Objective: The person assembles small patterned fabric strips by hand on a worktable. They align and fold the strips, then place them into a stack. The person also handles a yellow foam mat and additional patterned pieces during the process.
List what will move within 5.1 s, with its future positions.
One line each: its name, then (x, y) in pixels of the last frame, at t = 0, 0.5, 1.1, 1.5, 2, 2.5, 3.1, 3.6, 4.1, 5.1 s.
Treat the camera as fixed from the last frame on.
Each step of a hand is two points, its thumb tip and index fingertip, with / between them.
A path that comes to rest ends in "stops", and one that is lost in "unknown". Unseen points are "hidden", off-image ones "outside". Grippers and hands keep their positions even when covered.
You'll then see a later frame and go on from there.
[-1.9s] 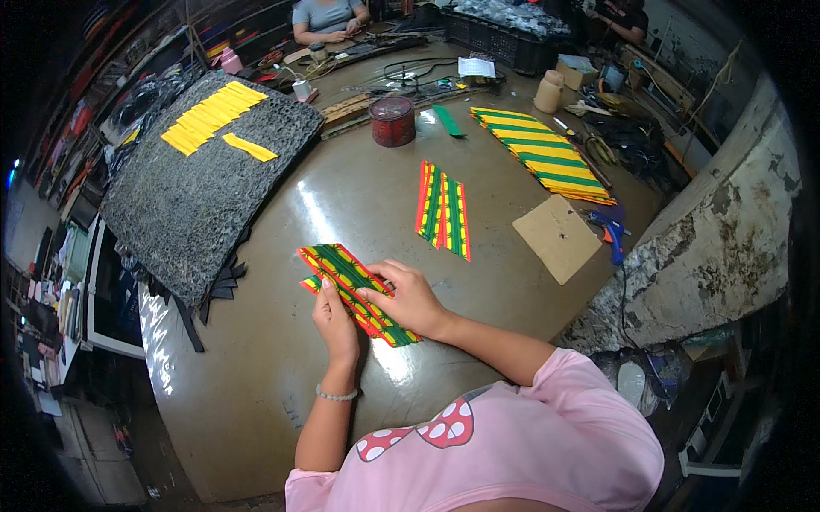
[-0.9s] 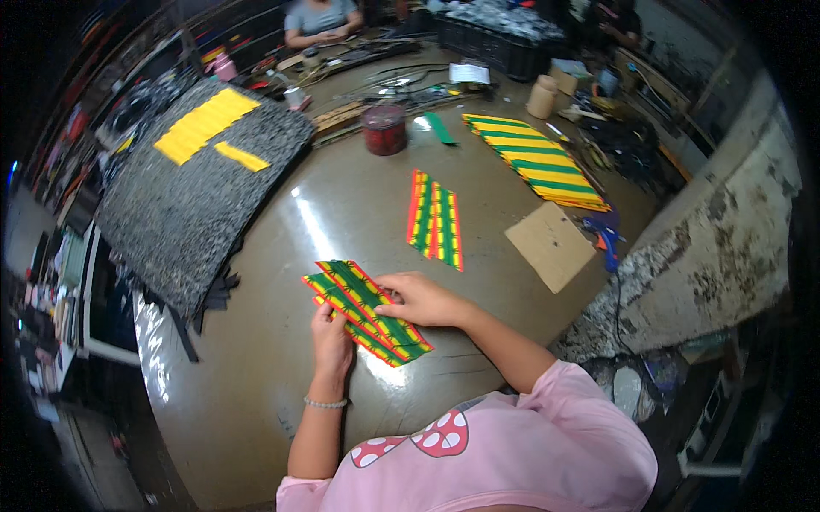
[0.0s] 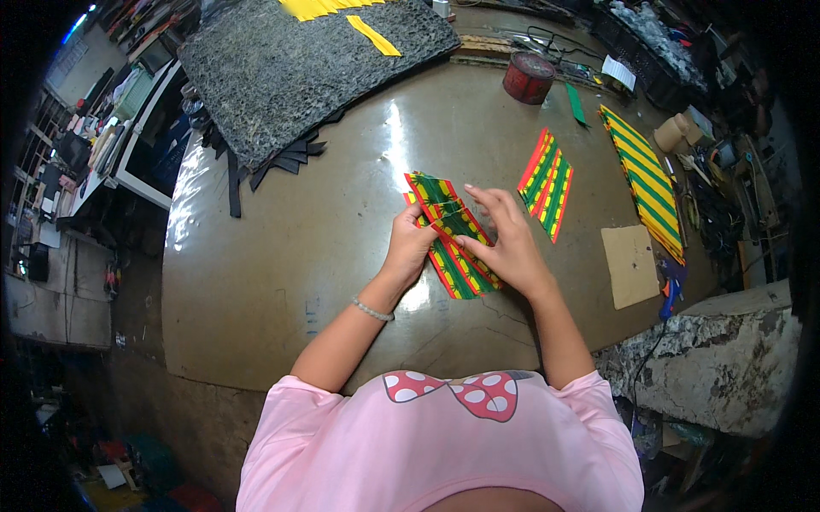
bundle of red, yellow and green patterned strips: (451, 239) (435, 234) (465, 242) (459, 240) (459, 241) (447, 240) (484, 229) (461, 221) (466, 231) (462, 242)
left hand: (444, 220)/(445, 200) (445, 205)/(441, 203) (455, 210)/(465, 217) (456, 213)/(460, 211) (457, 212)/(460, 208) (454, 209)/(460, 211) (456, 214)/(433, 176) (445, 208)/(435, 182) (459, 221)/(454, 200) (422, 197)/(445, 188)
right hand: (463, 239)/(468, 203) (532, 290)/(533, 275) (482, 207)/(487, 192) (519, 190)/(521, 183) (479, 204)/(483, 198) (515, 200)/(505, 190) (507, 198)/(507, 188) (557, 183)/(552, 172) (493, 200)/(488, 195) (463, 218)/(463, 207)

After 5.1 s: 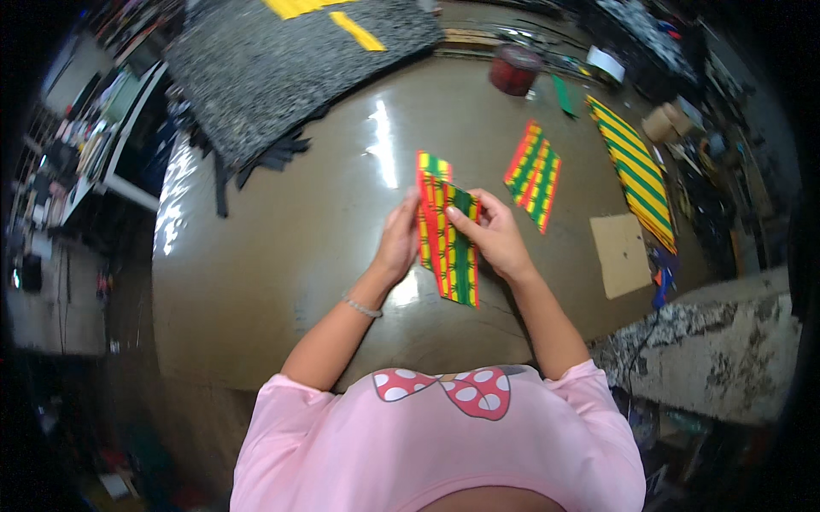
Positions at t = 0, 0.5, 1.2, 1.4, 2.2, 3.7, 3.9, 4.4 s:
bundle of red, yellow and green patterned strips: (448, 234) (453, 232) (399, 202) stops
bundle of red, yellow and green patterned strips: (533, 177) (533, 177) (531, 176) (529, 179) (409, 227) (440, 246) stops
left hand: (408, 190)/(431, 181) (445, 217)/(447, 201) (510, 161)/(489, 143) (525, 171)/(514, 149) (424, 217)/(420, 205) (444, 238)/(441, 228) (440, 234)/(449, 232) (438, 247)/(409, 197)
right hand: (449, 210)/(449, 199) (453, 194)/(464, 184) (532, 173)/(554, 163) (532, 186)/(556, 168) (513, 209)/(497, 199) (473, 214)/(461, 200) (479, 214)/(469, 201) (468, 211)/(463, 196)

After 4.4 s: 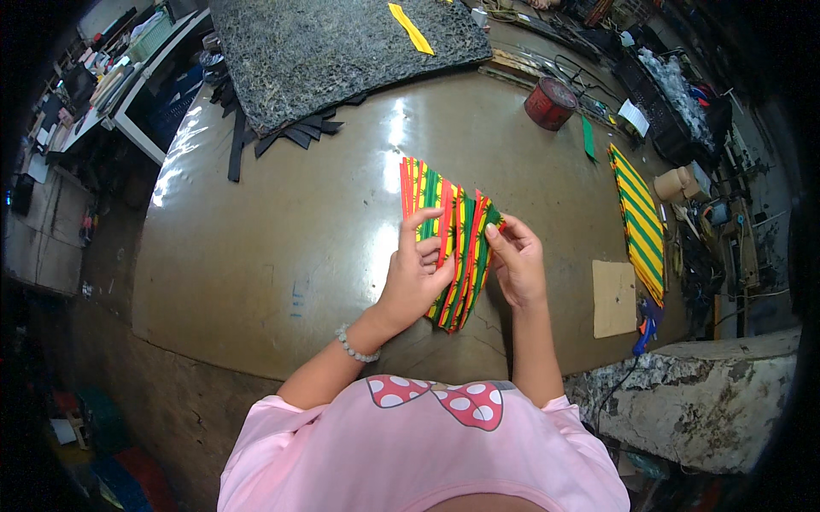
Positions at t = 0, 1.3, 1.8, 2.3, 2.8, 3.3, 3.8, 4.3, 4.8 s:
bundle of red, yellow and green patterned strips: (463, 260) (467, 274) (463, 280) (458, 274) (517, 300) (465, 261) (466, 272) (466, 292) (543, 405)
left hand: (453, 259)/(435, 204) (445, 255)/(460, 239) (454, 275)/(468, 254) (452, 257)/(458, 244) (427, 222)/(409, 185) (446, 250)/(450, 227) (449, 253)/(455, 236) (442, 239)/(463, 245) (391, 204)/(419, 207)
right hand: (489, 231)/(486, 215) (498, 238)/(497, 223) (482, 251)/(486, 220) (498, 284)/(498, 269) (522, 262)/(512, 234) (475, 251)/(482, 216) (477, 254)/(487, 222) (472, 276)/(468, 257) (560, 394)/(570, 387)

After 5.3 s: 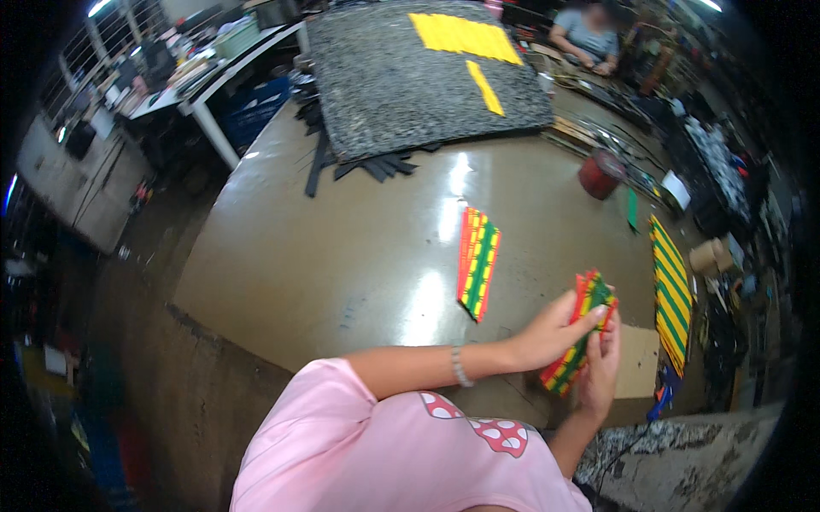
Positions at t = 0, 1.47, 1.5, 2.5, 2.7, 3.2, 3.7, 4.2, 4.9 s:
bundle of red, yellow and green patterned strips: (579, 333) (616, 254) stops
gray speckled felt mat: (420, 79) (381, 81) (374, 86) (344, 146) stops
plain yellow fabric strip: (419, 31) (419, 31) (419, 31) (419, 31) (419, 31) (332, 78) (405, 316) (446, 330) (446, 330)
left hand: (602, 313)/(606, 298) (246, 112)/(239, 130) (237, 121)/(232, 137) (288, 114)/(291, 106) (315, 61)/(317, 52) (321, 61)/(318, 58) (352, 305)/(358, 286) (416, 297)/(426, 276) (491, 245)/(496, 237)
right hand: (590, 324)/(606, 294) (494, 142)/(488, 142) (490, 148)/(484, 148) (465, 309)/(469, 284) (476, 317)/(481, 293) (485, 312)/(489, 292) (442, 340)/(449, 285) (516, 260)/(523, 249) (545, 280)/(570, 251)

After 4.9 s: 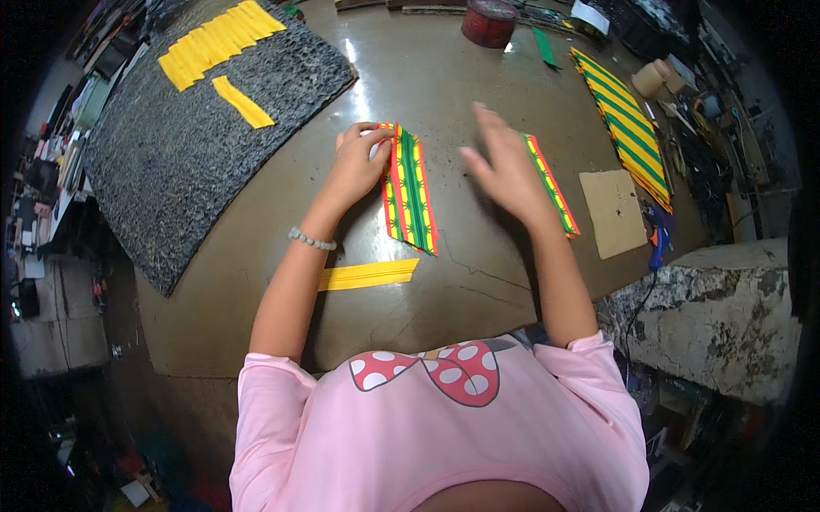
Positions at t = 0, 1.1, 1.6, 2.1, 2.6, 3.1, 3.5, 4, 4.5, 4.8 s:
bundle of red, yellow and green patterned strips: (409, 189) (411, 198) (460, 115) stops
plain yellow fabric strip: (364, 274) (364, 274) (364, 274) (380, 241) (376, 228) (371, 229) (372, 228) (376, 226) (382, 222) (382, 222)
single red, yellow and green patterned strip: (405, 183) (268, 229) (342, 207) (479, 227) (395, 263) (378, 253) stops
left hand: (387, 146)/(391, 135) (226, 206)/(237, 194) (301, 186)/(296, 163) (371, 257)/(378, 242) (314, 244)/(317, 235) (324, 252)/(325, 238) (331, 253)/(332, 240) (335, 252)/(338, 242) (337, 264)/(354, 246) (335, 262)/(352, 240)
right hand: (464, 158)/(480, 114) (426, 165)/(413, 147) (384, 157)/(379, 137) (479, 215)/(471, 206) (386, 254)/(398, 249) (366, 243)/(383, 244) (364, 244)/(383, 244) (369, 241)/(390, 240) (383, 230)/(406, 228) (382, 230)/(405, 228)

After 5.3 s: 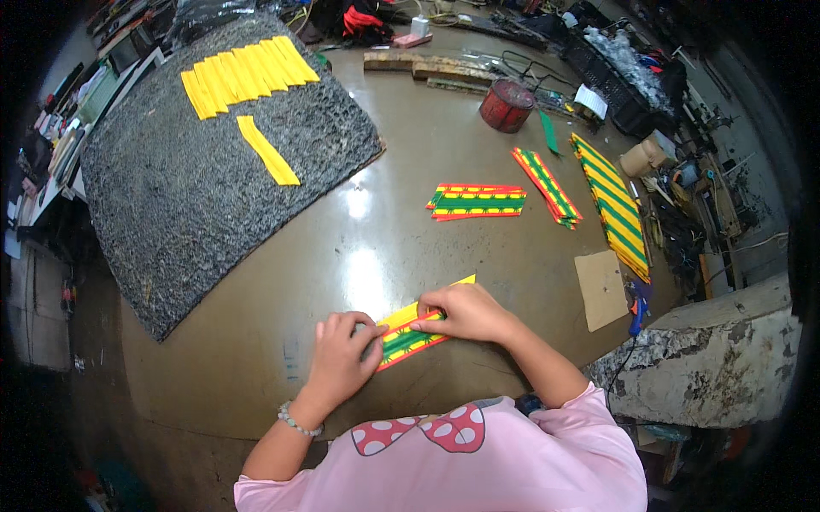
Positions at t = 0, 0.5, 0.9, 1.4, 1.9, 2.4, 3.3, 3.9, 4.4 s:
plain yellow fabric strip: (415, 310) (437, 313) (443, 309) (443, 310) (440, 310) (440, 308) (429, 325) (428, 322) (430, 313)
single red, yellow and green patterned strip: (415, 337) (439, 336) (450, 340) (442, 337) (439, 338) (437, 338) (429, 349) (429, 346) (430, 337)
left hand: (377, 345)/(380, 334) (405, 345)/(422, 316) (409, 343)/(422, 314) (411, 344)/(424, 316) (408, 336)/(424, 312) (406, 335)/(423, 306) (407, 365)/(405, 340) (410, 368)/(417, 337) (433, 359)/(428, 330)
right hand: (415, 330)/(429, 317) (426, 339)/(436, 318) (434, 341)/(441, 334) (435, 326)/(445, 320) (435, 328)/(445, 323) (435, 330)/(443, 324) (445, 334)/(456, 334) (442, 330)/(454, 330) (459, 320)/(474, 316)

